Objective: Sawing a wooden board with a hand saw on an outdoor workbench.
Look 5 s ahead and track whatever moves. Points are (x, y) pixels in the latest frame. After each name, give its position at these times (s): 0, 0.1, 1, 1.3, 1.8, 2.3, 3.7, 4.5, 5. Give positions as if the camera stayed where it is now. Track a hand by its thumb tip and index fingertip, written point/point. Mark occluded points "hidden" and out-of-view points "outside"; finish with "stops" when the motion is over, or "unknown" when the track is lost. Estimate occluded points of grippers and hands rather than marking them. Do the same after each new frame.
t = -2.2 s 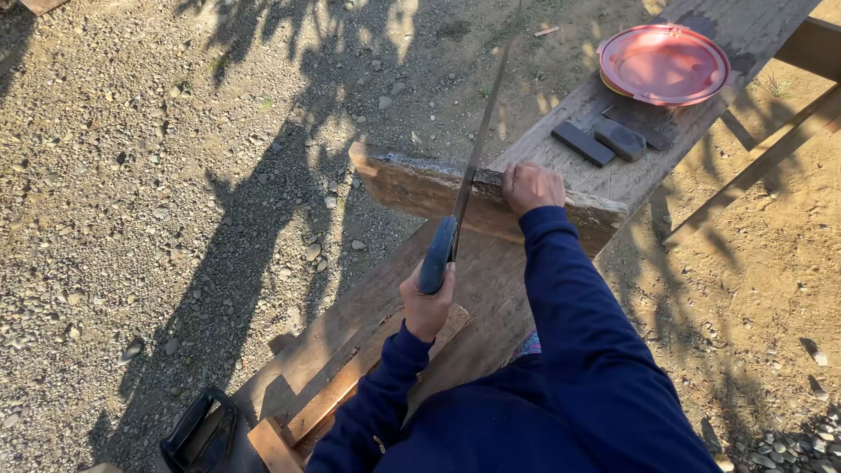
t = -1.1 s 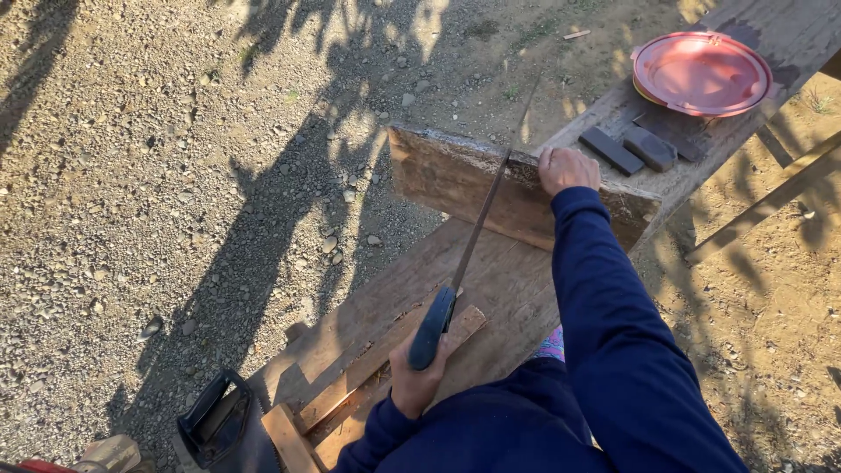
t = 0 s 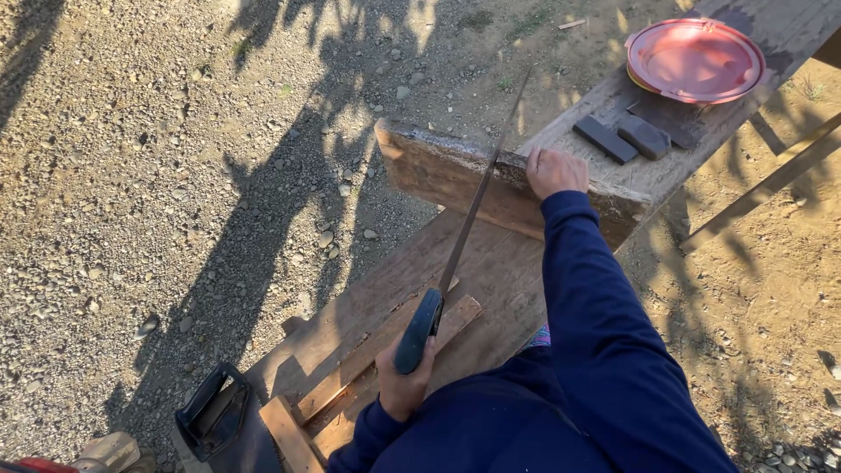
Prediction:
hand saw with blue handle: (461, 239) (473, 212) (483, 180) (472, 207) (479, 170) (454, 238) (459, 217) (485, 180) (460, 259)
left hand: (433, 341)/(429, 333) (442, 309)/(438, 300) (463, 256)/(460, 256) (453, 292)/(449, 285) (461, 233)/(458, 232) (429, 333)/(426, 326) (429, 313)/(424, 309) (472, 248)/(469, 249) (436, 361)/(430, 352)

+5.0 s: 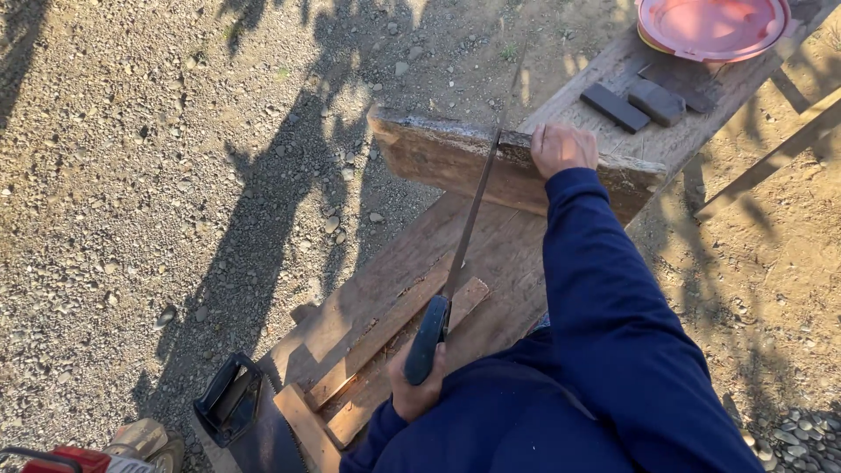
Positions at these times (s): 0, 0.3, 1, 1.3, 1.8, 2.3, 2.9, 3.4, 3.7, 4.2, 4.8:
hand saw with blue handle: (464, 244) (485, 159) (471, 230) (487, 165) (473, 207) (458, 251) (466, 246) (462, 274) (464, 270) (458, 268) (490, 159)
wide weathered wooden board: (513, 167) (505, 176) (511, 167) (504, 185) (497, 204) (489, 231) (491, 228) (488, 242) (488, 244) (487, 235) (512, 163)
left hand: (443, 348)/(437, 340) (469, 237)/(467, 235) (451, 334)/(446, 324) (468, 242)/(466, 239) (450, 299)/(448, 296) (431, 349)/(429, 342) (443, 345)/(438, 340) (435, 376)/(425, 372) (434, 379)/(426, 374) (441, 363)/(431, 364) (490, 230)/(478, 232)
right hand: (539, 124)/(547, 143) (531, 144)/(539, 156) (538, 125)/(547, 152) (523, 161)/(536, 171) (522, 219)/(519, 198) (508, 267)/(501, 229) (510, 263)/(508, 222) (500, 276)/(498, 241) (498, 277)/(497, 243) (506, 265)/(502, 229) (520, 178)/(539, 155)

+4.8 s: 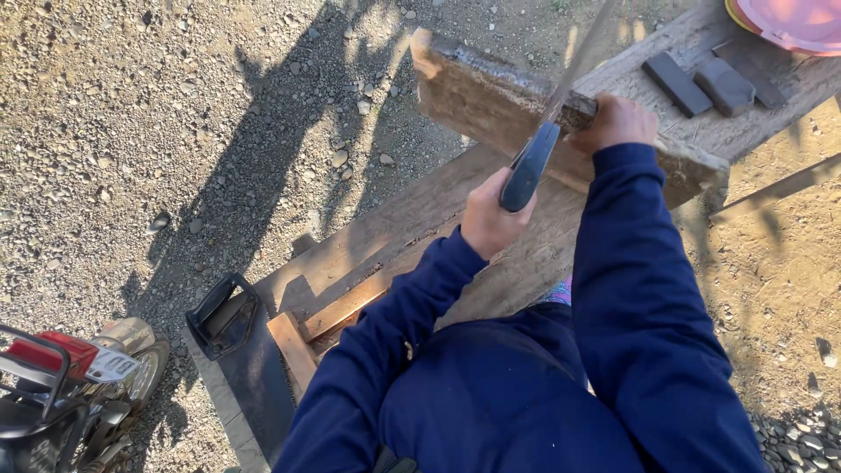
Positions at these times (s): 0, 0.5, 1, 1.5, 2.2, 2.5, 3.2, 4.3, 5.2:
hand saw with blue handle: (555, 108) (554, 96) (500, 194) (541, 121) (506, 186) (550, 109) (531, 140) (558, 95) (548, 114)
wide weathered wooden board: (562, 121) (566, 111) (570, 115) (550, 137) (559, 129) (556, 131) (555, 132) (565, 121) (568, 120)
left hand: (534, 190)/(520, 189) (533, 171)/(528, 165) (454, 301)/(446, 297) (508, 199)/(501, 197) (463, 283)/(456, 276) (520, 182)/(517, 176) (499, 217)/(494, 208) (527, 170)/(521, 170) (510, 191)/(507, 185)
right hand: (568, 140)/(595, 117) (571, 126)/(599, 97) (575, 125)/(607, 85) (559, 155)/(588, 135) (566, 146)/(593, 120) (562, 150)/(590, 128) (560, 152)/(589, 126) (571, 142)/(597, 104) (574, 133)/(604, 90)

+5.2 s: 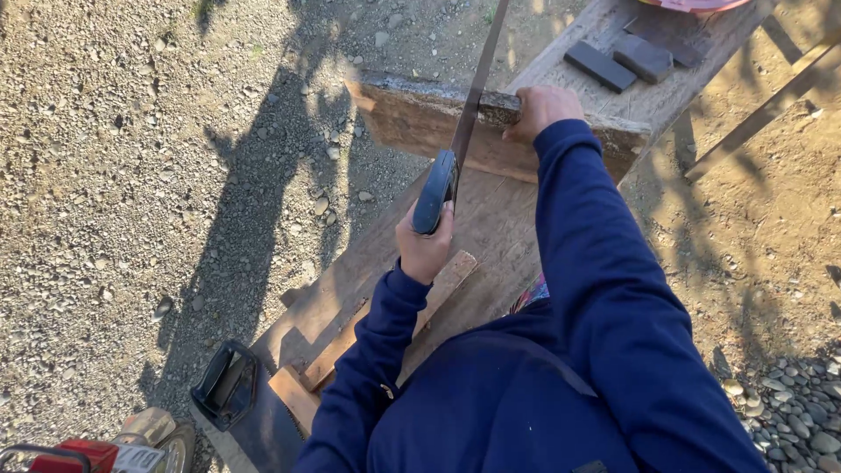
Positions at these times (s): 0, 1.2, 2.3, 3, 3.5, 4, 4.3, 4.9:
hand saw with blue handle: (464, 131) (447, 216) (448, 187) (448, 220) (465, 127) (450, 193) (464, 121) (468, 95)
left hand: (450, 207)/(447, 202) (434, 318)/(429, 314) (435, 275)/(427, 269) (432, 320)/(427, 312) (462, 204)/(456, 199) (438, 290)/(433, 288) (448, 199)/(445, 196) (447, 158)/(444, 167)
right hand: (505, 138)/(521, 95) (505, 133)/(527, 83) (506, 142)/(522, 103) (506, 136)/(523, 88) (502, 138)/(516, 106) (506, 131)/(519, 85) (515, 127)/(529, 83) (550, 128)/(586, 97)

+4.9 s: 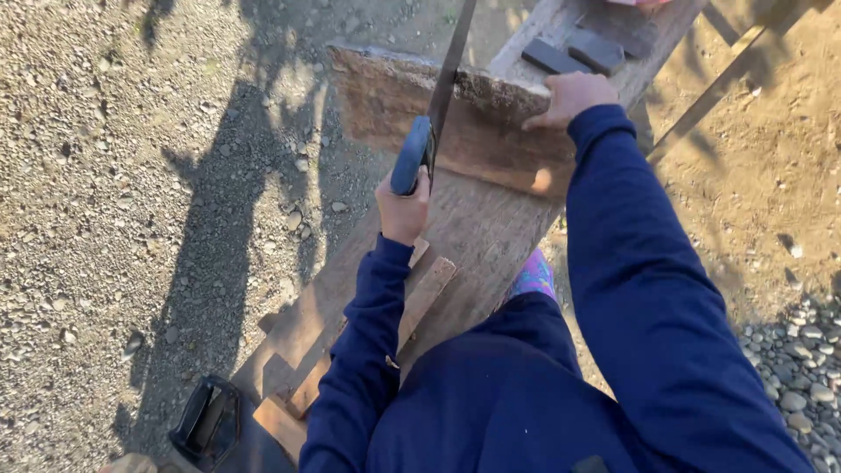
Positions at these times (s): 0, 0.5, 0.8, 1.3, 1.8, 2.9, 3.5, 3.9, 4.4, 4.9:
hand saw with blue handle: (439, 102) (436, 111) (438, 110) (436, 124) (436, 141) (431, 173) (433, 165) (425, 211) (426, 169) (424, 206)
wide weathered wooden board: (463, 122) (461, 121) (461, 122) (456, 127) (453, 131) (455, 139) (458, 132) (461, 127) (464, 133) (468, 124)
left hand: (423, 168)/(421, 176) (419, 184)/(417, 188) (415, 187)/(414, 189) (423, 202)/(421, 203) (426, 217)/(425, 216) (429, 249)/(424, 251) (433, 239)/(428, 239) (422, 304)/(414, 295) (415, 251)/(409, 244) (416, 302)/(411, 295)
right hand: (522, 130)/(554, 97) (519, 134)/(551, 97) (531, 127)/(546, 87) (531, 145)/(561, 109) (530, 149)/(555, 111) (476, 153)/(490, 114) (467, 142)/(484, 114) (469, 132)/(491, 99) (468, 142)/(487, 102) (471, 125)/(493, 81)

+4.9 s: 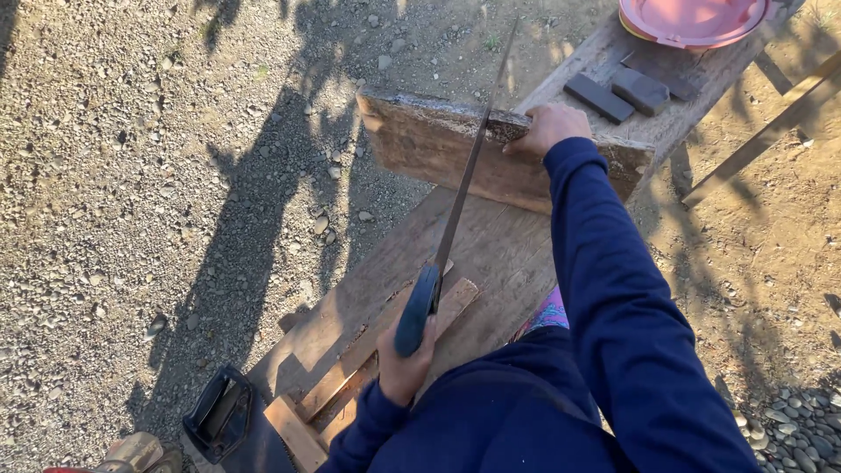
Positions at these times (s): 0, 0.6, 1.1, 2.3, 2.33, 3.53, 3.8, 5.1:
hand saw with blue handle: (451, 229) (469, 166) (442, 264) (460, 181) (462, 179) (444, 250) (452, 205) (463, 207)
left hand: (433, 322)/(429, 314) (462, 241)/(457, 234) (420, 375)/(413, 368) (446, 259)/(443, 250) (447, 260)/(443, 251) (426, 347)/(421, 344) (434, 287)/(430, 281) (459, 288)/(453, 281)
right hand: (504, 155)/(529, 115) (499, 171)/(520, 141) (503, 161)/(528, 117) (500, 162)/(527, 137) (501, 161)/(527, 132) (501, 159)/(530, 116) (499, 171)/(523, 141) (502, 167)/(523, 140)

